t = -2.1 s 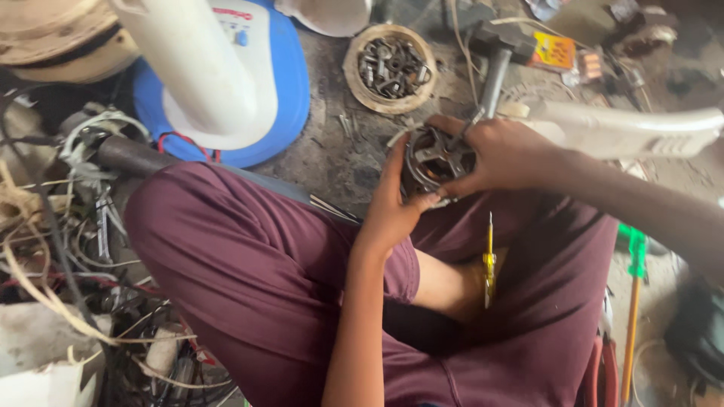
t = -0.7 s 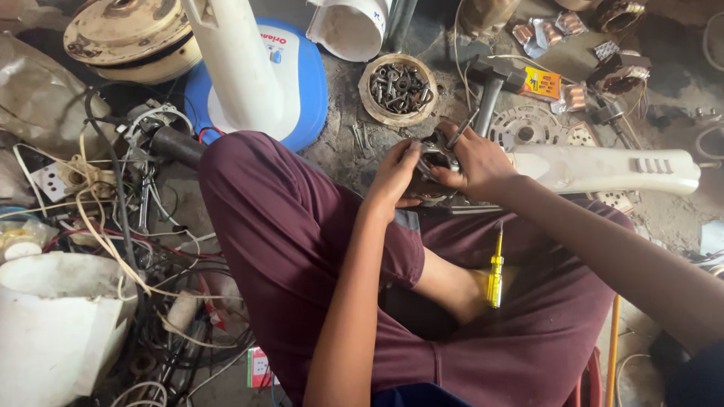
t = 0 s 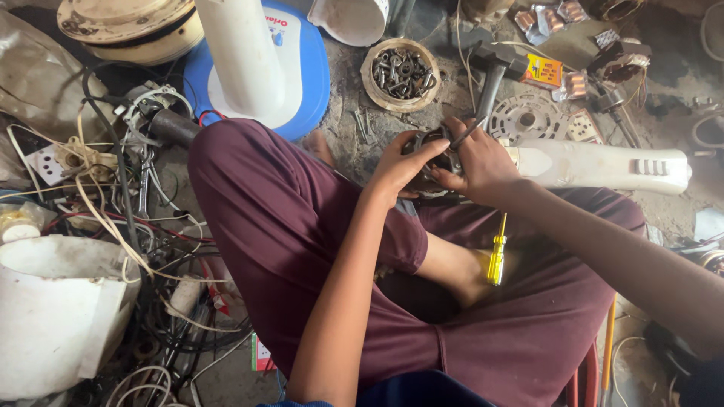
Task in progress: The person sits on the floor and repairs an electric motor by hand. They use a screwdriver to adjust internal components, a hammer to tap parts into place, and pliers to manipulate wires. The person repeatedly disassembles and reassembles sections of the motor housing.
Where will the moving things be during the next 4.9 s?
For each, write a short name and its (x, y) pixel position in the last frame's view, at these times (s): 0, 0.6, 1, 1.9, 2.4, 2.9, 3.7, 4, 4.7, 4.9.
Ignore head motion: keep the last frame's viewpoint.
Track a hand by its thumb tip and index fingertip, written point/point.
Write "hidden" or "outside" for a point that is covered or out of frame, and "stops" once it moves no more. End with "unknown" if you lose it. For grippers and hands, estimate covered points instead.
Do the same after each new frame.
metal fan motor with white plastic neck: (433, 165) (434, 176) (436, 172) (487, 156) (485, 162) (481, 165) (474, 162) (476, 164) (462, 169) (460, 170)
red-handled pliers: (586, 381) (586, 381) (586, 381) (586, 381) (586, 381) (586, 381) (586, 381) (586, 376) (585, 364) (570, 402)
left hand: (444, 146)/(424, 136) (438, 147)/(427, 147) (436, 129)/(424, 144) (509, 187)/(471, 106) (505, 166)/(468, 110) (500, 162)/(464, 123) (489, 158)/(458, 120) (493, 162)/(466, 123) (469, 166)/(451, 136) (469, 166)/(448, 132)
right hand: (438, 178)/(453, 118) (451, 226)/(470, 153) (449, 202)/(461, 143) (486, 195)/(521, 137) (482, 202)/(513, 140) (475, 208)/(506, 142) (516, 98)/(509, 98) (524, 97)/(517, 95) (568, 357)/(595, 361) (554, 367)/(587, 372)

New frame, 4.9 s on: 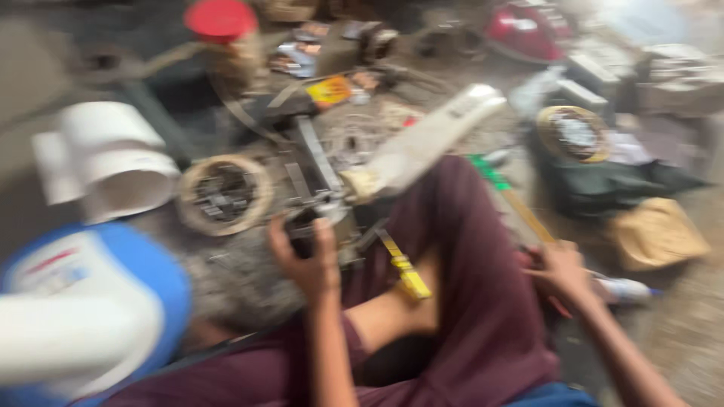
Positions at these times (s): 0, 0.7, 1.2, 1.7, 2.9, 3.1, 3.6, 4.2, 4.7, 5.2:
red-handled pliers: (547, 285) (514, 257) (354, 194) (476, 262) (463, 347) stops
right hand: (519, 269)/(539, 249) (494, 248)/(488, 228) (401, 204)/(397, 187) (494, 260)/(491, 246) (287, 151)/(290, 141) (294, 150)/(286, 153) (289, 150)/(300, 147) (287, 156)/(298, 155) (288, 162)/(301, 156) (293, 164)/(300, 161)

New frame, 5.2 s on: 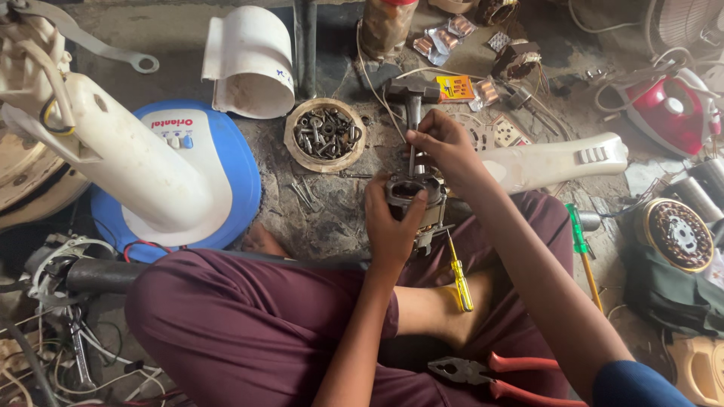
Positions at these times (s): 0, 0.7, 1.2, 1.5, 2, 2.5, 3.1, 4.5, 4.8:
metal fan motor with white plastic neck: (417, 206) (422, 211) (423, 217) (429, 212) (424, 212) (422, 214) (425, 210) (426, 213) (435, 220)
red-handled pliers: (498, 375) (498, 375) (498, 375) (505, 369) (529, 207) (487, 183) (519, 155) (533, 356) (521, 385)
left hand: (426, 196)/(392, 176) (413, 195)/(393, 170) (429, 208)/(399, 190) (430, 202)/(405, 186) (431, 210)/(395, 187) (426, 210)/(390, 185) (429, 210)/(390, 184) (431, 206)/(408, 196) (442, 215)/(411, 197)
right hand: (415, 135)/(421, 135) (432, 250)/(438, 170) (460, 258)/(471, 200) (529, 385)/(511, 337) (530, 242)/(520, 198) (511, 215)/(492, 182) (526, 203)/(508, 143) (560, 343)/(549, 320) (504, 222)/(487, 205)

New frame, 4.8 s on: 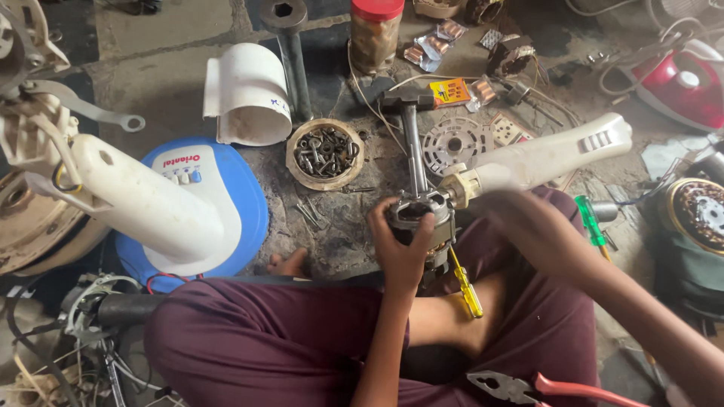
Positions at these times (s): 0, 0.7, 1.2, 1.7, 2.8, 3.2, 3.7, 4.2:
metal fan motor with white plastic neck: (424, 223) (422, 216) (414, 220) (409, 219) (412, 217) (416, 222) (429, 225) (424, 215)
small yellow screwdriver: (465, 284) (465, 284) (465, 284) (465, 284) (465, 284) (465, 284) (506, 270) hidden
left hand: (430, 217)/(399, 201) (432, 215)/(400, 189) (422, 215)/(393, 191) (419, 212)/(387, 188) (420, 213)/(392, 190) (424, 213)/(395, 190) (459, 233)/(405, 195) (442, 215)/(398, 190)
right hand: (492, 219)/(474, 204) (404, 149)/(413, 146) (410, 153)/(403, 150) (402, 155)/(396, 155) (405, 153)/(402, 155) (436, 154)/(440, 156) (518, 287)/(529, 279) (575, 245)/(583, 239)

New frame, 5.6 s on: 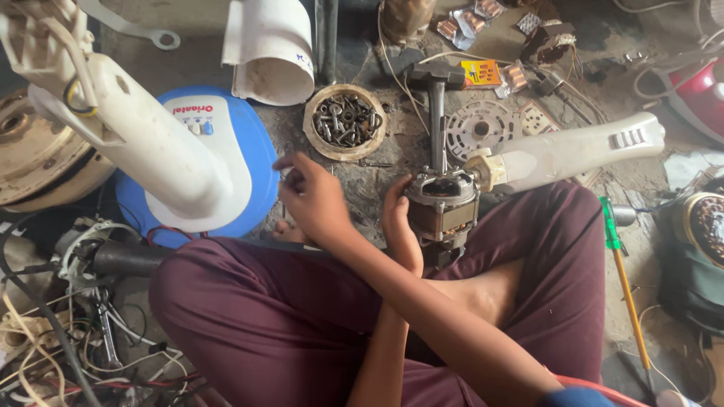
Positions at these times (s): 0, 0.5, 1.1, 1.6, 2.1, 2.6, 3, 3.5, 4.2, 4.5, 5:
long thin metal bolt: hidden (542, 332) (431, 141) (425, 148) (424, 150) (428, 152) (431, 149) (432, 148) (431, 147) (439, 146) hidden
left hand: (402, 202)/(407, 180) (401, 189)/(407, 176) (425, 185)/(411, 175) (393, 184)/(405, 177) (398, 183)/(401, 175) (421, 189)/(405, 173) (422, 190)/(407, 174) (436, 188)/(407, 174) (433, 189)/(407, 172) (447, 181)/(415, 164) (464, 209)/(409, 163)
right hand: (283, 189)/(280, 170) (525, 303)/(530, 294) (432, 109)/(416, 112) (424, 120)/(419, 121) (418, 125)/(411, 128) (428, 123)/(419, 120) (430, 120)/(422, 118) (428, 119)/(421, 118) (432, 116)/(425, 114) (442, 110)/(443, 99) (441, 346)/(442, 348)

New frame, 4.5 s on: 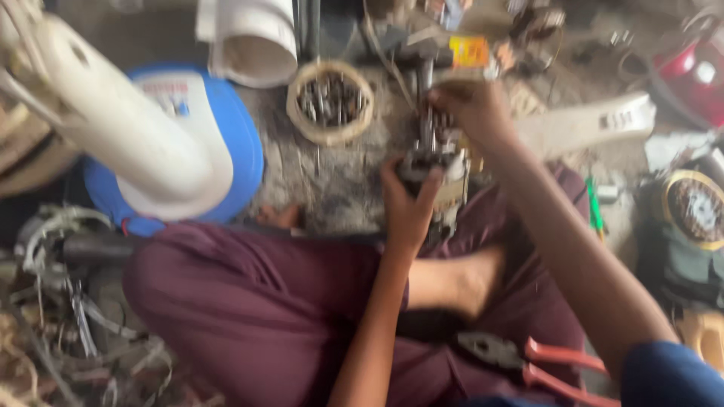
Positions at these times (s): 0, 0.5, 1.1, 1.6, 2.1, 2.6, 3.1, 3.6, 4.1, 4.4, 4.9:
left hand: (440, 164)/(406, 146) (457, 193)/(401, 146) (397, 163)/(398, 144) (420, 173)/(402, 156) (446, 179)/(387, 154) (451, 205)/(399, 138) (444, 211)/(396, 142) (459, 225)/(411, 158) (454, 227)/(412, 163) (454, 224)/(415, 162) (458, 223)/(422, 162)
right hand: (435, 89)/(435, 79) (433, 330)/(434, 332) (428, 322)/(420, 312) (472, 172)/(471, 152) (464, 147)/(453, 147) (466, 149)/(455, 140) (472, 171)/(465, 171) (458, 151)/(459, 144) (418, 130)/(419, 132) (425, 125)/(421, 125) (485, 195)/(476, 167)

